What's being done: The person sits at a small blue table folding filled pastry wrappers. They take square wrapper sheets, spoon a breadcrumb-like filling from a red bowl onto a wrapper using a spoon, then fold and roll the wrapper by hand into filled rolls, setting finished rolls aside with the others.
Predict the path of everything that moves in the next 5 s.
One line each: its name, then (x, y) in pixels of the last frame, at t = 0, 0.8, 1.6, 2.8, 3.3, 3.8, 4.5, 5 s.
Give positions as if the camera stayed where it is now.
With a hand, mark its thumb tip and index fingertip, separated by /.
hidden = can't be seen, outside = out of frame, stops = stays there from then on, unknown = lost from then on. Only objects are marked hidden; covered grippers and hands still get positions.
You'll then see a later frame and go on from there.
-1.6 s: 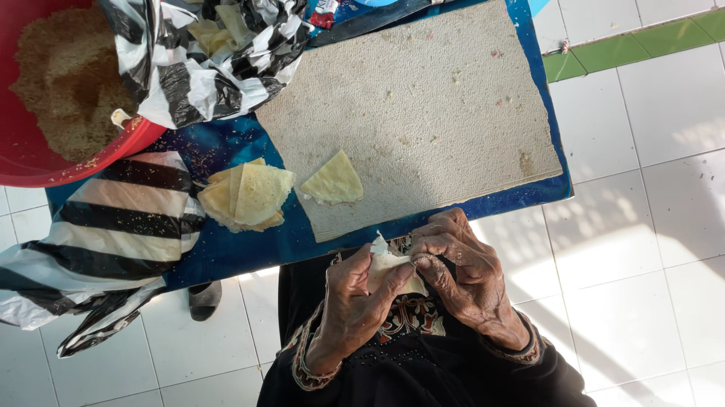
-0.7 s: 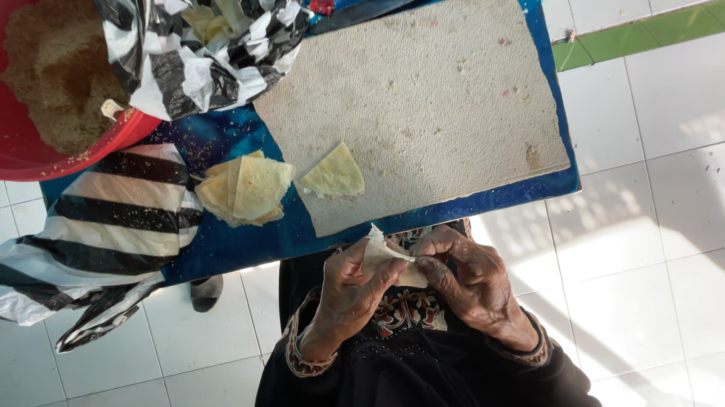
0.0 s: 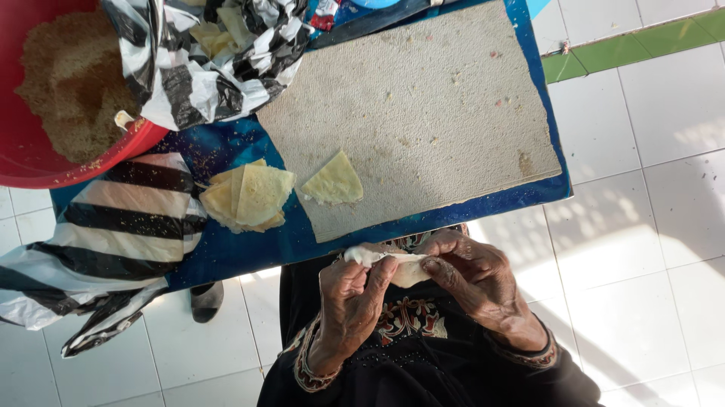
pale triangular pastry wrapper with torn corner: (397, 266) (394, 115) (396, 112) (393, 76) (393, 76) (389, 74) (386, 59) (378, 56)
yellow triangular pastry wrapper: (334, 181) (334, 181) (334, 181) (334, 181) (349, 182) (361, 175) (360, 172) (345, 162)
left hand: (393, 262)/(398, 253) (368, 135)/(376, 120) (364, 145)/(374, 128) (321, 163)/(326, 131) (357, 191)/(347, 172) (367, 186)/(356, 165) (366, 183)/(353, 165) (349, 174)/(335, 157)
right hand: (429, 267)/(421, 258) (430, 131)/(415, 112) (402, 87)/(401, 75) (361, 159)/(348, 141) (394, 116)/(389, 106) (388, 51)/(391, 46) (412, 75)/(405, 56) (366, 188)/(361, 156)

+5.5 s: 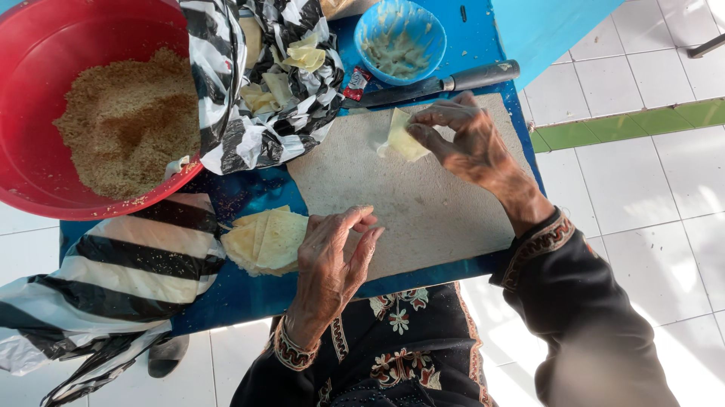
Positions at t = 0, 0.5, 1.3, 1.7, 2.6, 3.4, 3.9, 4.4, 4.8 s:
pale yellow pastry wrapper: (281, 240) (281, 240) (281, 240) (281, 240) (281, 240) (281, 240) (281, 240) (268, 247) (296, 236)
left hand: (379, 231)/(367, 210) (383, 235)/(372, 212) (383, 237)/(374, 214) (383, 236)/(374, 216) (384, 236)/(375, 218) (308, 237)/(285, 228) (299, 242)/(271, 213) (267, 237)/(259, 208) (307, 242)/(264, 208)
right hand: (412, 138)/(414, 130) (416, 138)/(418, 124) (406, 146)/(407, 133) (421, 145)/(413, 129) (415, 131)/(409, 124) (372, 221)/(369, 204) (310, 226)/(302, 212) (315, 251)/(297, 238) (320, 218)/(310, 204)

